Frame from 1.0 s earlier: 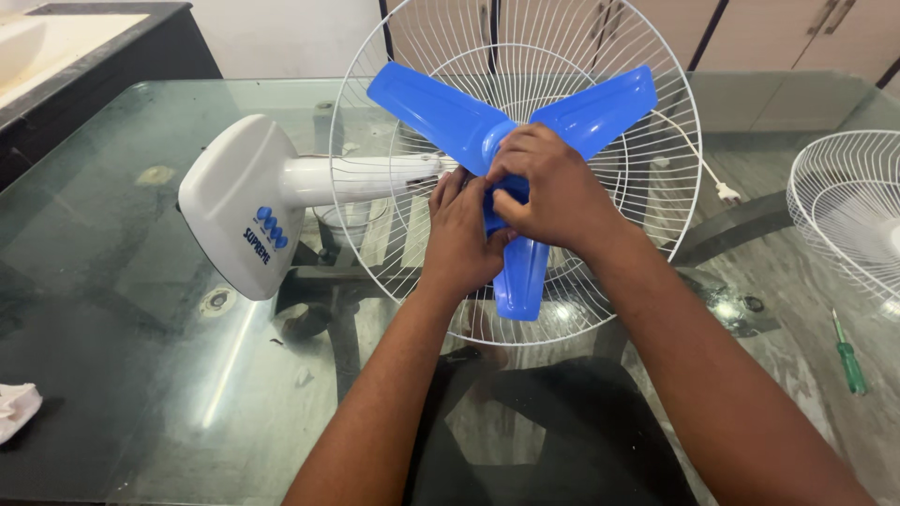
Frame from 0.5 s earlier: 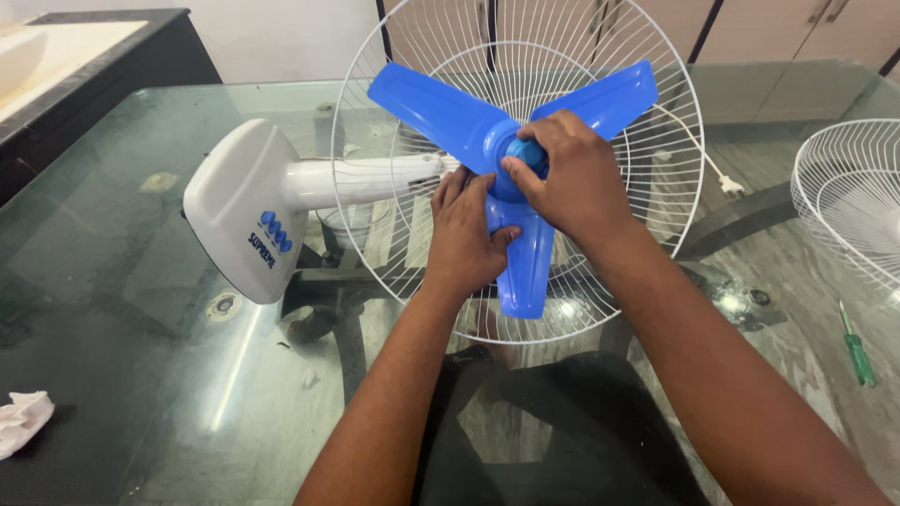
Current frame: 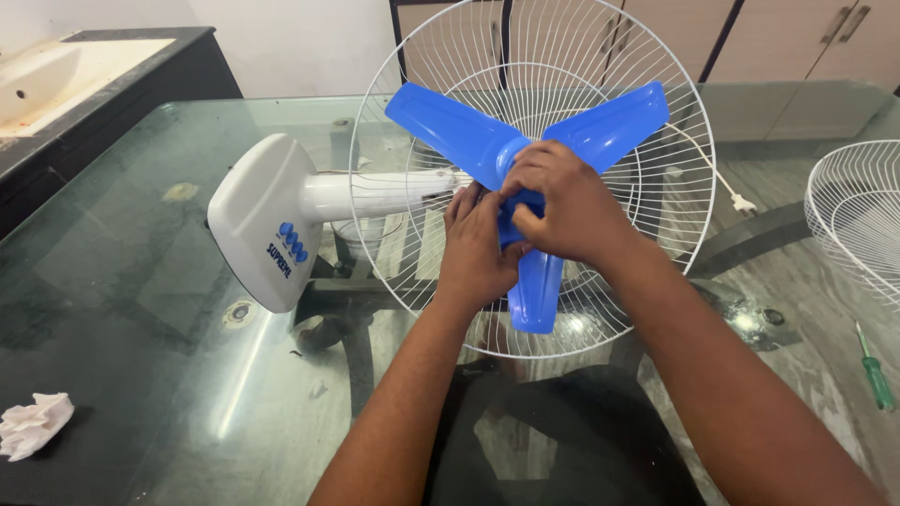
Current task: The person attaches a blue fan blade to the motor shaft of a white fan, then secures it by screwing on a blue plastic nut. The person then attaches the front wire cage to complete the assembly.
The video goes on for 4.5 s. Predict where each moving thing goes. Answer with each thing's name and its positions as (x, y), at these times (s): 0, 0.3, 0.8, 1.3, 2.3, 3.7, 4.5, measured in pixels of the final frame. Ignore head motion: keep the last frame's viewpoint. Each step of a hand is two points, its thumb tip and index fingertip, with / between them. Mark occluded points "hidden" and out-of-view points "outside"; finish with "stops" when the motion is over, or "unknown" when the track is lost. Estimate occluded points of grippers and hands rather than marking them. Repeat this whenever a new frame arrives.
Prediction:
blue plastic nut: (529, 186) (538, 170) (535, 180) (534, 175) (539, 174) (533, 179) (539, 187)
left hand: (527, 247)/(505, 191) (528, 244)/(504, 190) (529, 245)/(505, 189) (529, 245)/(506, 191) (529, 247)/(504, 193) (528, 245)/(504, 190) (472, 210)/(478, 178)
right hand: (524, 202)/(511, 183) (519, 176)/(539, 151) (525, 195)/(513, 171) (538, 188)/(523, 168) (523, 175)/(539, 153) (523, 204)/(509, 168) (516, 186)/(551, 179)

